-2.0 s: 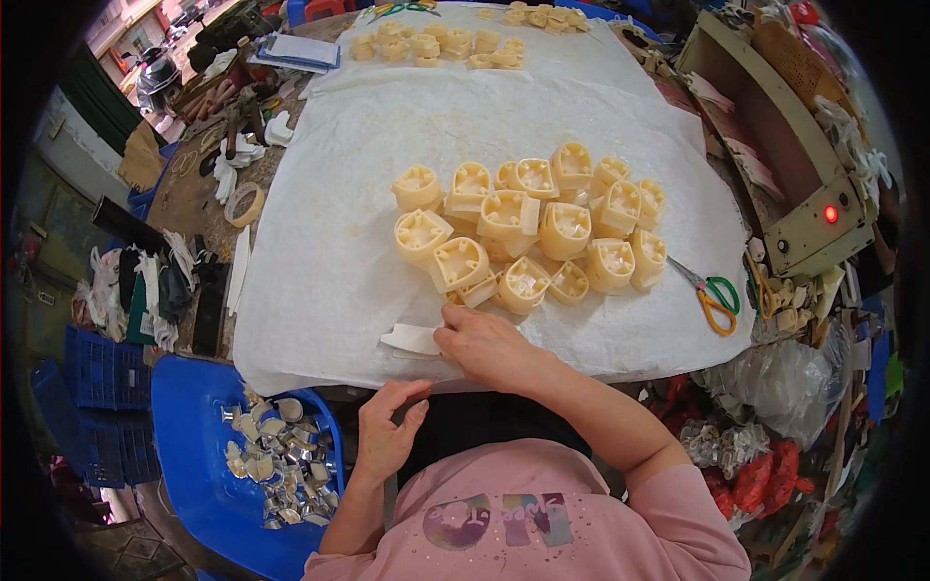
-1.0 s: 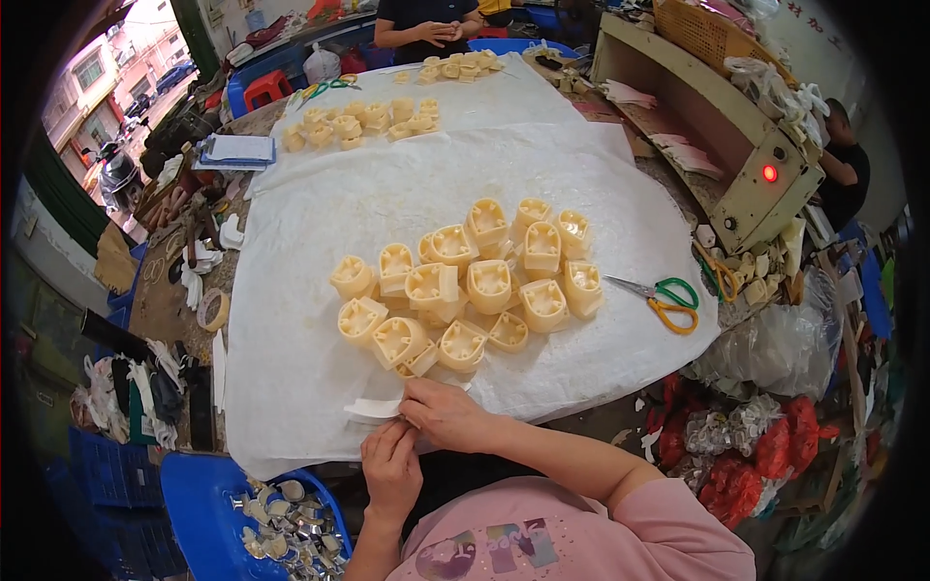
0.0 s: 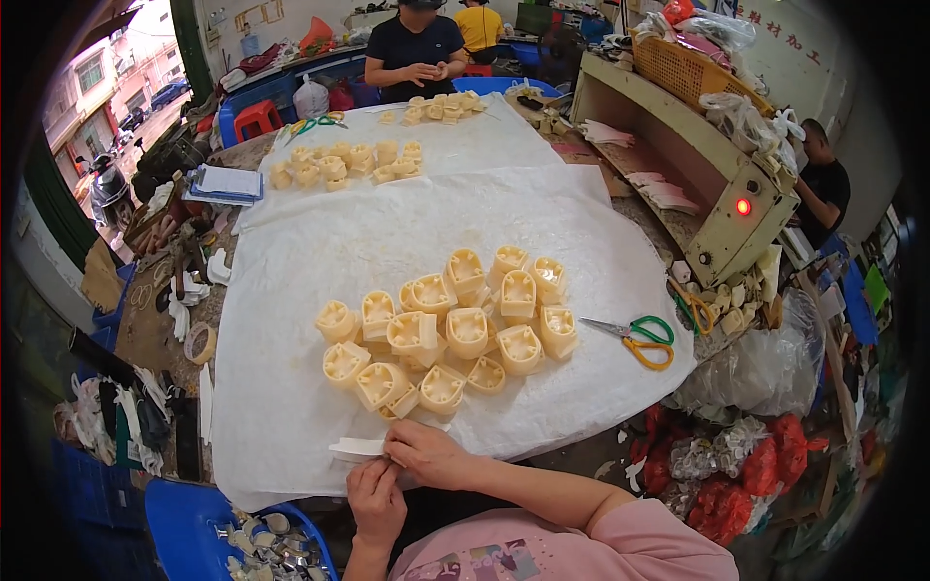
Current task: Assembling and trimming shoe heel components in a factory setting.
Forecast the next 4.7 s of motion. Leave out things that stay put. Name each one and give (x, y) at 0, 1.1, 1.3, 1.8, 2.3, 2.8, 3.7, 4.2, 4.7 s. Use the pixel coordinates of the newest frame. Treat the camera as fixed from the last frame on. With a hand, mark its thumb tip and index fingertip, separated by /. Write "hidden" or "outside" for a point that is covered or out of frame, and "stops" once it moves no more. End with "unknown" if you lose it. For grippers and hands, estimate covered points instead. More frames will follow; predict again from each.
curved silver strip with white backing: (365, 446) (366, 444) (371, 444) (544, 375) (438, 453) (422, 448) (442, 449) (456, 451) (459, 452)
left hand: (390, 480)/(396, 466) (390, 477)/(396, 466) (390, 482)/(396, 470) (389, 477)/(392, 462) (460, 474)/(471, 455) (412, 447)/(435, 425) (443, 450)/(465, 435) (452, 451)/(478, 437) (457, 453)/(480, 440)
right hand: (400, 463)/(394, 454) (398, 460)/(391, 451) (405, 462)/(392, 452) (557, 398)/(555, 388) (472, 476)/(466, 457) (562, 370)/(571, 338) (565, 360)/(568, 321) (559, 369)/(575, 332) (563, 369)/(576, 328)

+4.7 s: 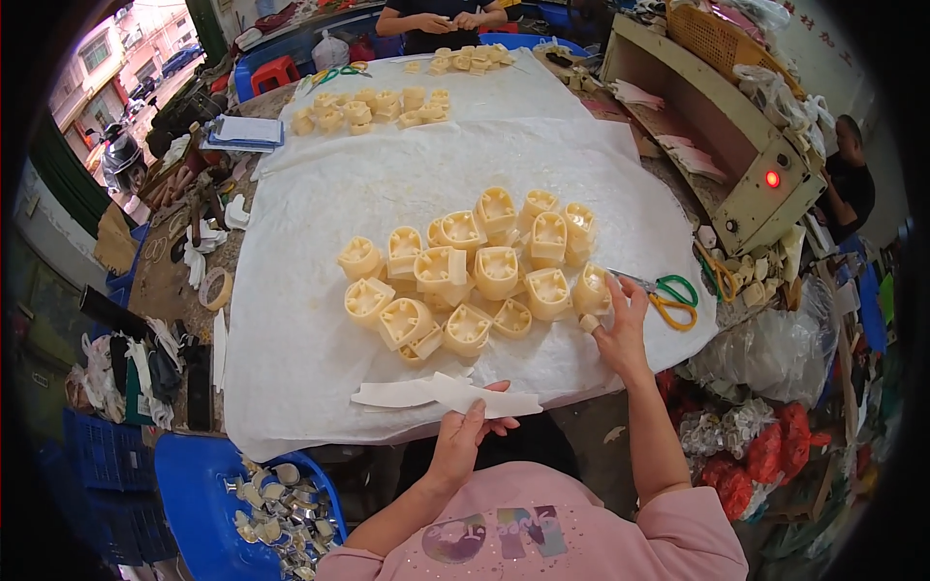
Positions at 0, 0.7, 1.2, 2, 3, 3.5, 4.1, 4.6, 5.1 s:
curved silver strip with white backing: (481, 398) (480, 404) (515, 389) (595, 364) (554, 369) (557, 373) (559, 390) (572, 398) (593, 406)
cream plastic heel block: (594, 285) (601, 281) (598, 285) (600, 273) (637, 277) (634, 282) (630, 310) (600, 322) (600, 318)
cream plastic heel block: hidden hidden hidden (591, 286) (622, 278) (617, 281) (614, 313) (590, 336) (584, 332)
cream plastic heel block: hidden (586, 304) (586, 309) (586, 304) (602, 294) (584, 293) stops
left hand: (479, 399)/(503, 386) (480, 401)/(502, 390) (521, 386)/(540, 372) (592, 367)/(611, 349) (561, 370)/(576, 363) (567, 377)/(580, 368) (566, 392)/(584, 382) (577, 402)/(600, 390) (584, 408)/(604, 391)
right hand: (589, 320)/(604, 278) (597, 305)/(601, 272) (598, 307)/(595, 276) (603, 291)/(601, 269) (617, 293)/(630, 279) (617, 286)/(621, 284) (611, 334)/(629, 314) (601, 350)/(602, 317) (587, 337)/(597, 312)

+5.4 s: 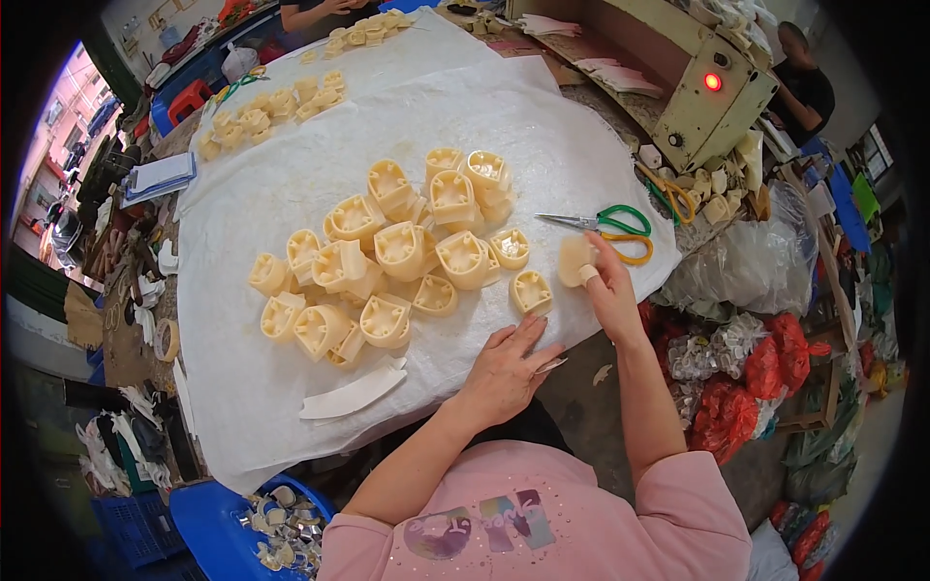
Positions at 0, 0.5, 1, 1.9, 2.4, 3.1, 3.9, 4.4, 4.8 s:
curved silver strip with white backing: (551, 365) (459, 341) (382, 360) (369, 392) (370, 394) (379, 383) (406, 384) (418, 407) (414, 417)
cream plastic heel block: (575, 260) (582, 251) (537, 307) (421, 408) (414, 398) (410, 375) (426, 373) (433, 393) (430, 398)
left hand: (542, 370)/(560, 346) (465, 342)/(484, 319) (366, 365)/(395, 326) (368, 400)/(395, 355) (368, 402)/(395, 358) (363, 392)/(376, 373) (406, 405)/(401, 371) (403, 397)/(447, 370) (413, 395)/(451, 382)
right hand: (574, 279)/(569, 242) (578, 266)/(593, 238) (543, 317)/(555, 264) (441, 394)/(424, 395) (436, 387)/(414, 378) (449, 382)/(413, 372) (461, 379)/(439, 369) (459, 401)/(428, 387) (455, 409)/(435, 397)

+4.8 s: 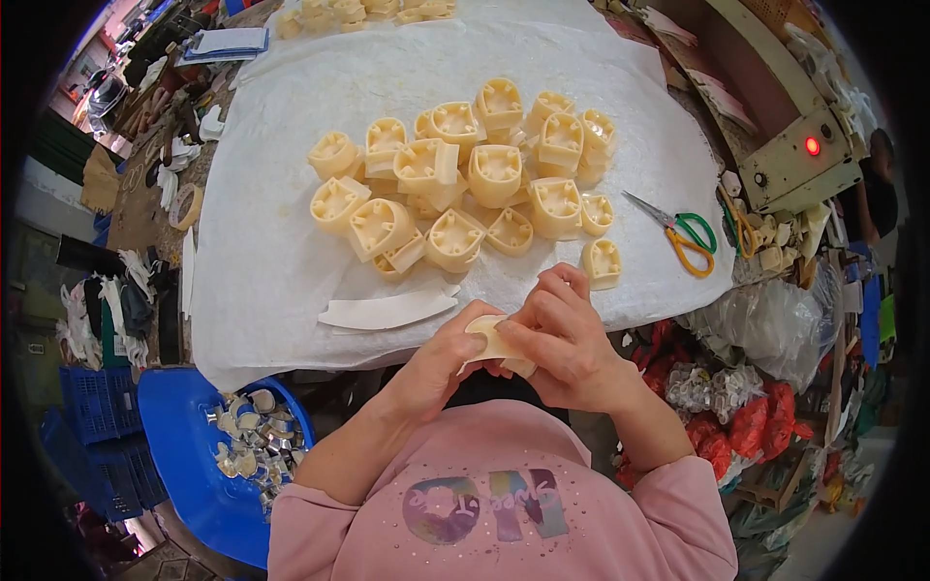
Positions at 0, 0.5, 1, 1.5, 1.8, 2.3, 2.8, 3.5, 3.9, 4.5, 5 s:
curved silver strip with white backing: (465, 353) (478, 319) (477, 321) (482, 318) (478, 320) (485, 330) (488, 320) (500, 293) (508, 276) (539, 338) (538, 340)
cream plastic heel block: (490, 337) (500, 329) (493, 335) (497, 333) (496, 335) (504, 346) (505, 330) (490, 328) (467, 317) (514, 354) (513, 349)
left hand: (479, 328)/(512, 326) (474, 342)/(471, 319) (466, 333)/(467, 324) (472, 330)/(467, 326) (473, 336)/(472, 320) (490, 331)/(477, 334) (497, 344)/(484, 335) (474, 346)/(483, 341) (458, 350)/(465, 351) (498, 381)/(507, 378) (501, 377)/(506, 377)
right hand: (509, 356)/(501, 337) (513, 342)/(512, 315) (528, 349)/(509, 326) (519, 346)/(509, 328) (518, 342)/(508, 319) (526, 348)/(507, 332) (521, 341)/(504, 321) (510, 341)/(491, 322) (534, 366)/(589, 280) (567, 348)/(538, 337) (553, 350)/(518, 332)

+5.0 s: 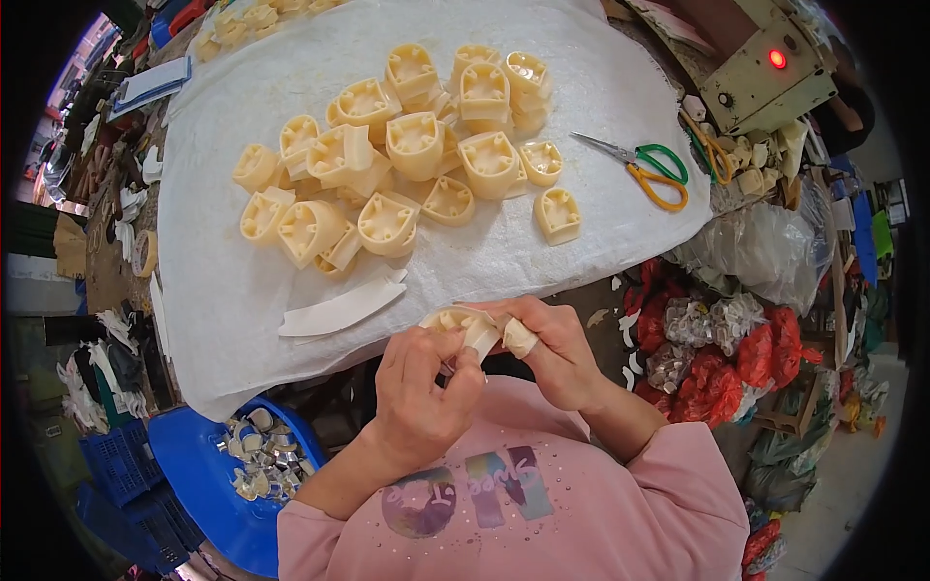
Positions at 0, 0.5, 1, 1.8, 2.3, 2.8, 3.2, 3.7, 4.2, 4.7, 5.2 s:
curved silver strip with white backing: (491, 317) (496, 322) (467, 301) (464, 295) (475, 290) (457, 288) (431, 289) (429, 296) (431, 316) (431, 281) (432, 280)
cream plastic heel block: (465, 331) (475, 338) (456, 321) (469, 328) (456, 312) (486, 294) (448, 323) (441, 335) (457, 341) (432, 318) (436, 313)
left hand: (461, 361)/(463, 363) (460, 359)/(461, 361) (445, 335)/(434, 329) (458, 322)/(449, 312) (448, 313)/(439, 297) (437, 361)/(450, 292) (435, 320)/(433, 254) (399, 314)/(424, 261) (427, 316)/(433, 254) (397, 293)/(415, 259) (393, 286)/(419, 267)
right hand: (506, 327)/(469, 311) (487, 343)/(455, 283) (470, 294)/(456, 241) (469, 303)/(470, 290) (513, 261)/(489, 228) (495, 331)/(488, 228) (464, 352)/(458, 262) (451, 338)/(427, 281) (447, 315)/(426, 303) (466, 325)/(431, 268) (468, 310)/(432, 264)

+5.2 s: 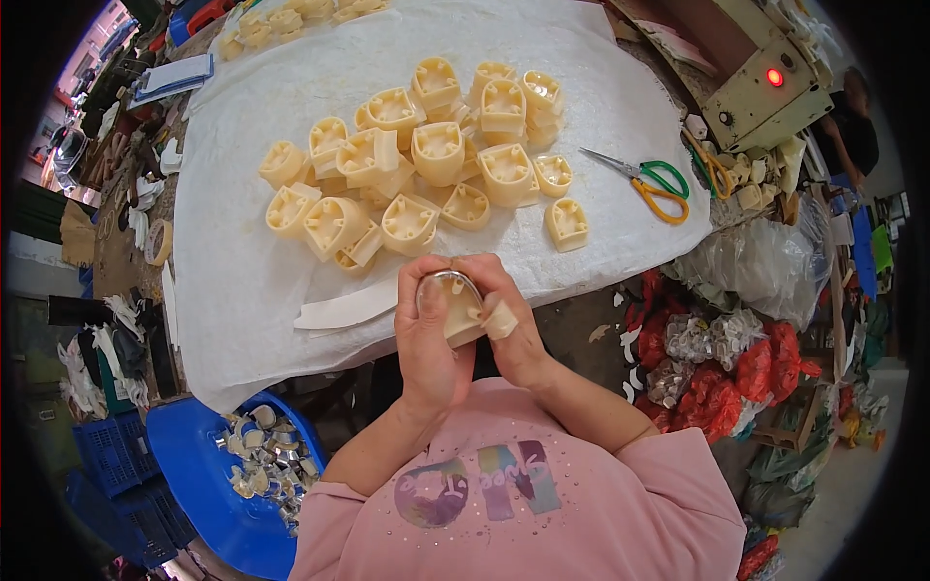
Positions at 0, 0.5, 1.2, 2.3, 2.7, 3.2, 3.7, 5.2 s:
curved silver strip with white backing: (452, 275) (452, 281) (454, 286) (457, 256) (462, 248) (451, 253) (444, 260) (442, 275)
cream plastic heel block: (455, 306) (452, 286) (468, 313) (454, 293) (450, 288) (443, 290) (436, 296) (425, 282)
left hand: (416, 278)/(440, 263) (447, 335)/(415, 232) (463, 336)/(453, 278) (476, 293)/(428, 270) (463, 298)/(440, 252) (464, 301)/(411, 250) (467, 309)/(417, 258) (447, 301)/(407, 243)
right hand: (485, 304)/(452, 261) (460, 306)/(469, 260) (476, 271)/(473, 282) (465, 290)/(459, 239) (483, 273)/(459, 241) (472, 286)/(457, 247) (462, 294)/(452, 248) outside

